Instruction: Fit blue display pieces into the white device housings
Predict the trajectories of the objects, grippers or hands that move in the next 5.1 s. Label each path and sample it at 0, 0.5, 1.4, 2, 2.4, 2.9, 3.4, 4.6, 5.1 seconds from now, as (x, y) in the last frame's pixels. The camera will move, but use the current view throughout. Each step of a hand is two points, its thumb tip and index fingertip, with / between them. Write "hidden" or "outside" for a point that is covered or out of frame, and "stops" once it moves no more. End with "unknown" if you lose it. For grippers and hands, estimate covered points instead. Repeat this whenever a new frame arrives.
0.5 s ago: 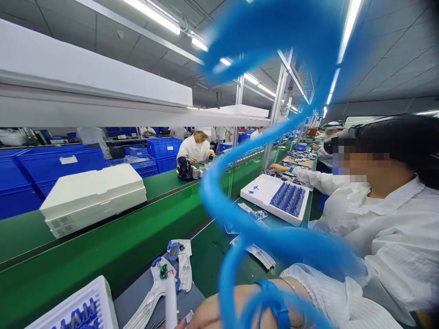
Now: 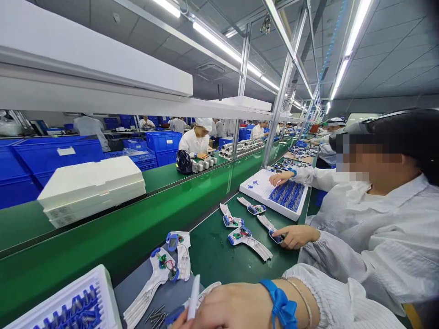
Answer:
white device housing with blue display: (194, 300) outside outside outside outside outside outside outside outside
right hand: outside outside outside (203, 311)/(200, 314) outside outside outside outside outside

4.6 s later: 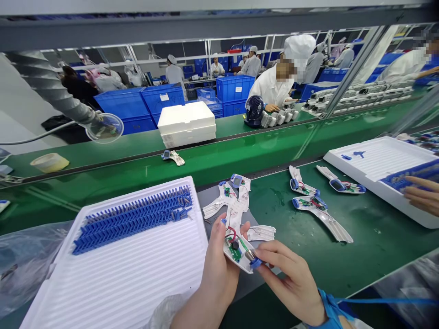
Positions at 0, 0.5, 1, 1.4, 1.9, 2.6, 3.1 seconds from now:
white device housing with blue display: (237, 242) (243, 247) (239, 244) (231, 240) (240, 235) (252, 218) (247, 211)
left hand: (222, 220)/(224, 215) (229, 221)/(247, 229) (226, 225)/(230, 220) (223, 250)/(219, 223) (224, 230)/(224, 213) (260, 242)/(252, 228) (244, 237)/(248, 226)
right hand: (262, 262)/(254, 257) (264, 272)/(245, 278) (260, 285)/(248, 284) (254, 273)/(243, 274) (254, 271)/(249, 263) (262, 253)/(264, 244) (256, 238)/(252, 237)

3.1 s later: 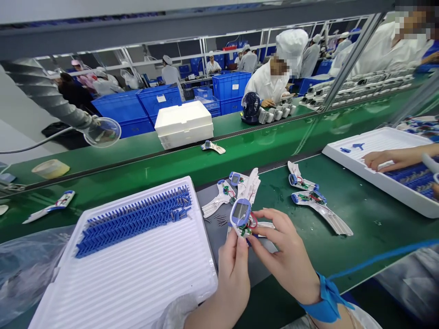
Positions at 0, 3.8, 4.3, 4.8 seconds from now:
white device housing with blue display: (244, 208) (251, 262) (262, 279) (256, 290)
left hand: (241, 234)/(245, 223) (251, 286)/(254, 251) (283, 324)/(274, 273) (268, 318)/(279, 279)

